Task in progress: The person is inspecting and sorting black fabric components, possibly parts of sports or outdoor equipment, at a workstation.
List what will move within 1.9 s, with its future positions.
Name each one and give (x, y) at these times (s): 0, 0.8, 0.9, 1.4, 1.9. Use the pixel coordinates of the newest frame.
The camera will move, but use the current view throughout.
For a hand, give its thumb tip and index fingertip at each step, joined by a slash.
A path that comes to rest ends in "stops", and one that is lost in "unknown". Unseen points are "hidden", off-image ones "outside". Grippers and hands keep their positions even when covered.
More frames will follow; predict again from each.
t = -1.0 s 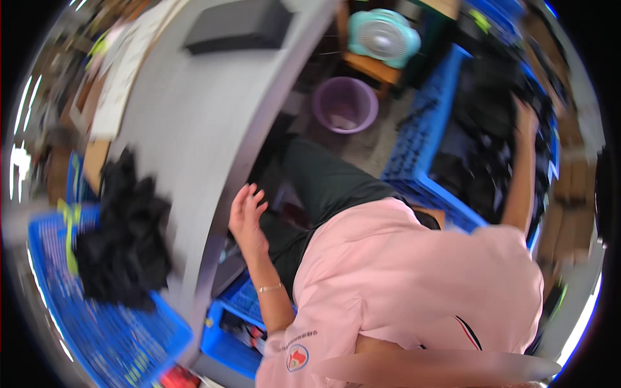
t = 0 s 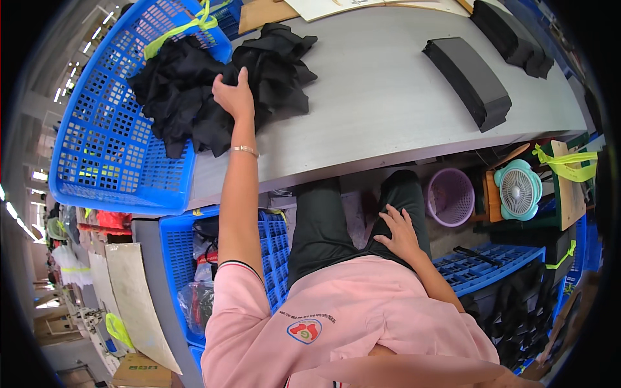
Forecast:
black fabric sleeve: (236, 82) (391, 114) (391, 132) (406, 170) (433, 157)
left hand: (242, 70)/(223, 76) (399, 152)/(400, 147) (407, 178)/(408, 175) (412, 241)/(412, 231) (422, 217)/(410, 169)
right hand: (378, 238)/(382, 215) (387, 156)/(387, 147) (390, 151)/(389, 142) (382, 127)/(386, 112) (416, 120)/(414, 112)

